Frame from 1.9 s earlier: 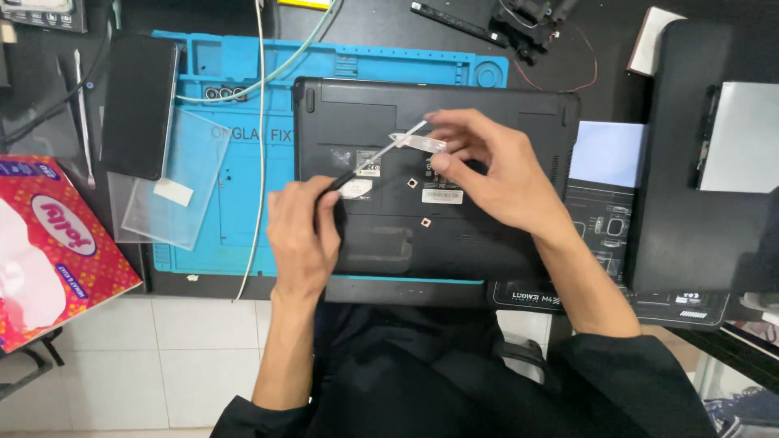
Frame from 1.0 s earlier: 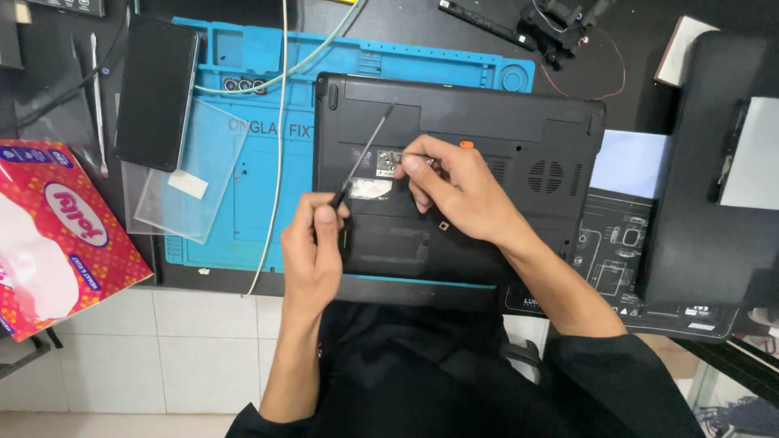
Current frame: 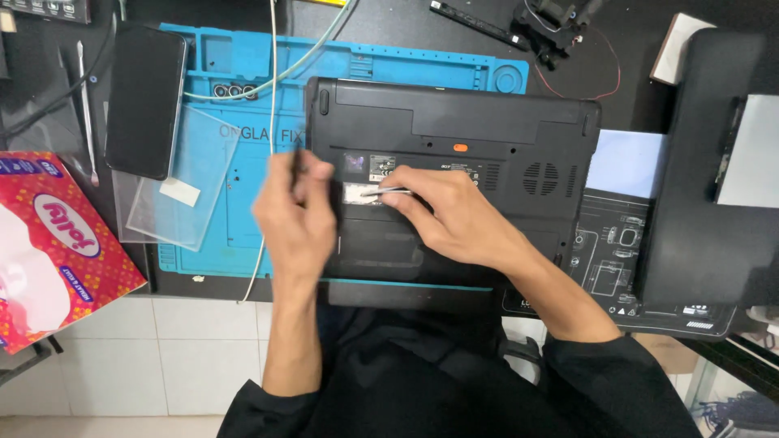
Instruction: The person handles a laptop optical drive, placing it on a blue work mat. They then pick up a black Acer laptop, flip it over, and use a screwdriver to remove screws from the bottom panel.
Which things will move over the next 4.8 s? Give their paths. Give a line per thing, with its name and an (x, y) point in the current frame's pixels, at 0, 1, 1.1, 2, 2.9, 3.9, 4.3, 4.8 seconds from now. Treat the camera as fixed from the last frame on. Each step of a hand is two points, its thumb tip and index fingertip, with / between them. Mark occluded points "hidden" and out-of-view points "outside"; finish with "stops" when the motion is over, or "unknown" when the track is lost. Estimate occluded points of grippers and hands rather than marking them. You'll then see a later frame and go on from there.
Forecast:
black-handled screwdriver: (296, 164) (178, 173) (189, 169) (391, 151) (393, 181) (407, 169) (405, 163) (402, 159)
metal nail clipper: (389, 191) (207, 49) (212, 40) stops
small silver magnet: hidden hidden hidden (436, 140) (463, 124) (447, 131) (439, 124) (435, 116)
left hand: (319, 165)/(306, 147) (222, 191)/(223, 201) (230, 191)/(229, 200) (362, 170)/(378, 164) (365, 193)/(384, 204) (386, 191)/(394, 182) (373, 188)/(400, 202) (376, 188)/(389, 189)
right hand: (392, 191)/(391, 183) (219, 45)/(199, 40) (232, 43)/(188, 29) (442, 146)/(440, 137) (444, 148)/(436, 140) (415, 172)/(404, 163) (412, 169)/(404, 159) (409, 168)/(406, 161)

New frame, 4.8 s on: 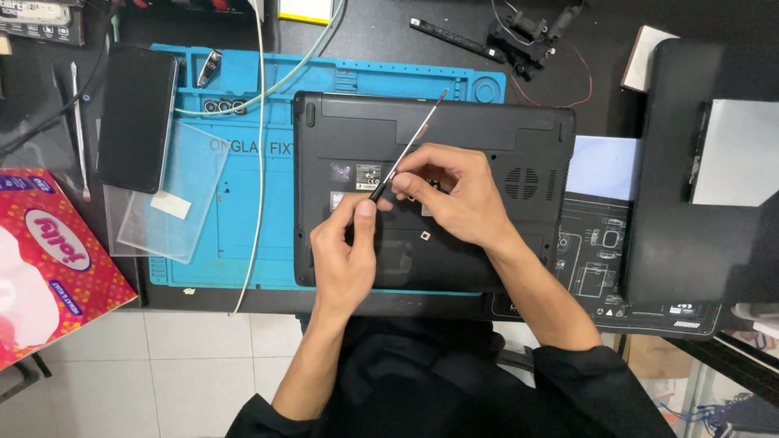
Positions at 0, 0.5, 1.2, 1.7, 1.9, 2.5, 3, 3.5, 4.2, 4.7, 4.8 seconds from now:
black-handled screwdriver: (392, 173) (362, 173) (362, 170) (357, 171) (348, 166) (340, 168) (357, 176) (376, 178) (347, 174) (371, 193) (376, 194)
small silver magnet: (422, 131) (387, 124) (387, 122) (383, 124) (373, 116) (361, 115) (386, 125) (412, 136) (375, 128) (405, 159) (411, 160)
left hand: (368, 201)/(381, 201) (339, 197)/(368, 211) (347, 201)/(355, 194) (343, 200)/(353, 196) (336, 194)/(350, 195) (331, 193)/(344, 193) (339, 198)/(350, 191) (358, 198)/(365, 192) (332, 198)/(339, 196) (340, 211)/(360, 223) (346, 211)/(364, 222)
right hand: (399, 182)/(396, 175) (406, 167)/(402, 169) (375, 174)/(369, 169) (381, 174)/(381, 173) (381, 163)/(379, 162) (373, 191)/(365, 180) (464, 144)/(460, 108) (389, 186)/(385, 169) (387, 188)/(385, 177) (408, 174)/(407, 145) (413, 170)/(410, 158)

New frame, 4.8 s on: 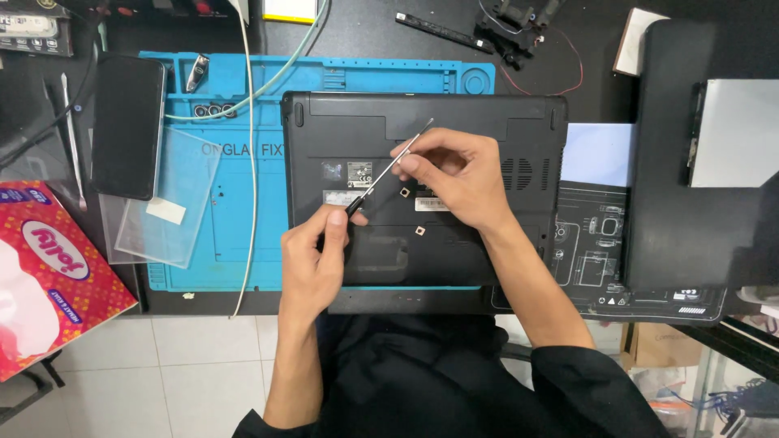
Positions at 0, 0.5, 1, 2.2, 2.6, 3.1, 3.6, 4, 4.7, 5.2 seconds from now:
black-handled screwdriver: (369, 191) (386, 193) (400, 193) (405, 205) (403, 202) (400, 196) (396, 196) (303, 211) (334, 225) (339, 231)
small silver magnet: (403, 156) (417, 154) (429, 150) (439, 165) (439, 156) (433, 149) (426, 154) (341, 177) (370, 195) hidden
left hand: (339, 209)/(358, 219) (355, 208)/(380, 230) (373, 213)/(389, 237) (372, 221)/(393, 247) (373, 220)/(392, 246) (371, 218)/(392, 245) (365, 217)/(387, 243) (276, 225)/(282, 224) (306, 239)/(313, 243) (313, 241)/(317, 245)
right hand: (405, 166)/(401, 154) (394, 193)/(387, 178) (404, 182)/(406, 181) (427, 186)/(425, 180) (431, 169)/(425, 169) (418, 169)/(416, 169) (416, 173)/(411, 167) (431, 140)/(425, 130) (391, 208)/(386, 181) (387, 215)/(372, 204)

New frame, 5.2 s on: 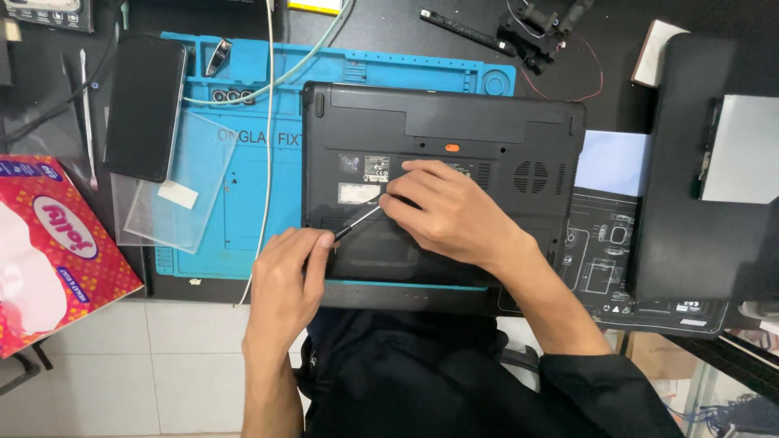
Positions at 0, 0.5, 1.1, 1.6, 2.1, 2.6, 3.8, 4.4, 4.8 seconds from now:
black-handled screwdriver: (352, 226) (345, 223) (306, 224) (267, 221) (198, 234) (225, 225) (364, 203) (389, 185) (398, 170)
small silver magnet: hidden hidden (343, 193) (301, 183) hidden hidden (397, 184) hidden hidden
left hand: (325, 235)/(329, 240) (324, 235)/(322, 235) (282, 245)/(278, 239) (246, 244)/(244, 238) (184, 266)/(180, 261) (212, 255)/(205, 249) (336, 221)/(331, 209) (366, 199)/(361, 185) (373, 180)/(370, 168)
right hand: (401, 213)/(387, 201) (384, 209)/(381, 202) (231, 58)/(233, 52) (259, 54)/(232, 36) (410, 96)/(407, 85) (468, 132)/(462, 119) (462, 150)/(456, 135) (449, 177)/(453, 165) (445, 170)/(442, 139)

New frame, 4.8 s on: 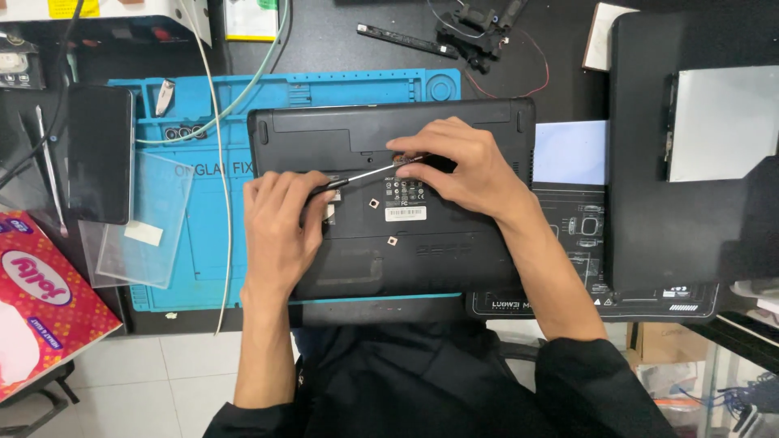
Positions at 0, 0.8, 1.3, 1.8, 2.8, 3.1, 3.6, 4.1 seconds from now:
black-handled screwdriver: (353, 179) (309, 77) (301, 86) (299, 82) (269, 72) (288, 77) (293, 82) (296, 82)
left hand: (329, 192)/(322, 181) (273, 87)/(287, 72) (255, 100)/(277, 76) (263, 95)/(272, 74) (231, 92)/(240, 68) (251, 89)/(260, 68) (254, 96)/(266, 75) (258, 97)/(271, 77)
right hand: (400, 174)/(391, 145) (364, 80)/(356, 67) (361, 94)/(360, 84) (362, 75)/(364, 69) (355, 102)/(363, 65) (353, 95)/(352, 61) (360, 83)/(360, 72) (384, 91)/(385, 78)

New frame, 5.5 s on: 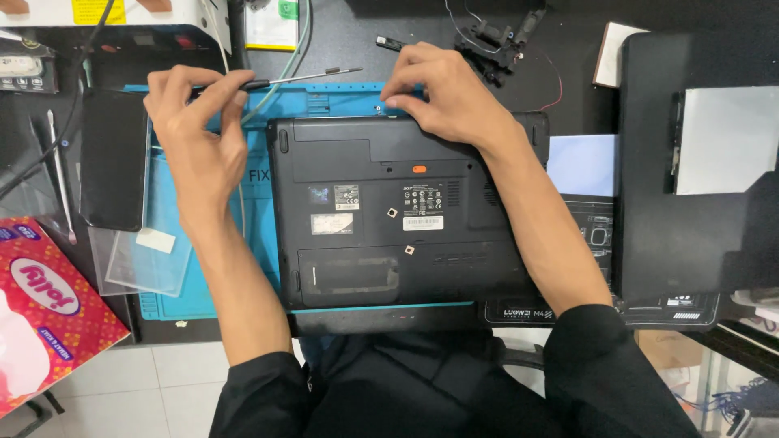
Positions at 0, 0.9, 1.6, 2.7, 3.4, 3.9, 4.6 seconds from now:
black-handled screwdriver: (275, 82) (360, 256) (371, 272) hidden hidden hidden (402, 267)
left hand: (236, 103)/(248, 82) (324, 266)/(322, 249) (332, 297)/(341, 278) (407, 308)/(419, 286) (424, 304)/(426, 278) (407, 313)/(405, 296) (344, 307)/(368, 279)
right hand: (391, 104)/(384, 96) (438, 226)/(440, 157) (406, 294)/(395, 218) (423, 272)/(417, 245) (418, 265)/(421, 253) (418, 266)/(417, 250) (414, 270)/(420, 251)

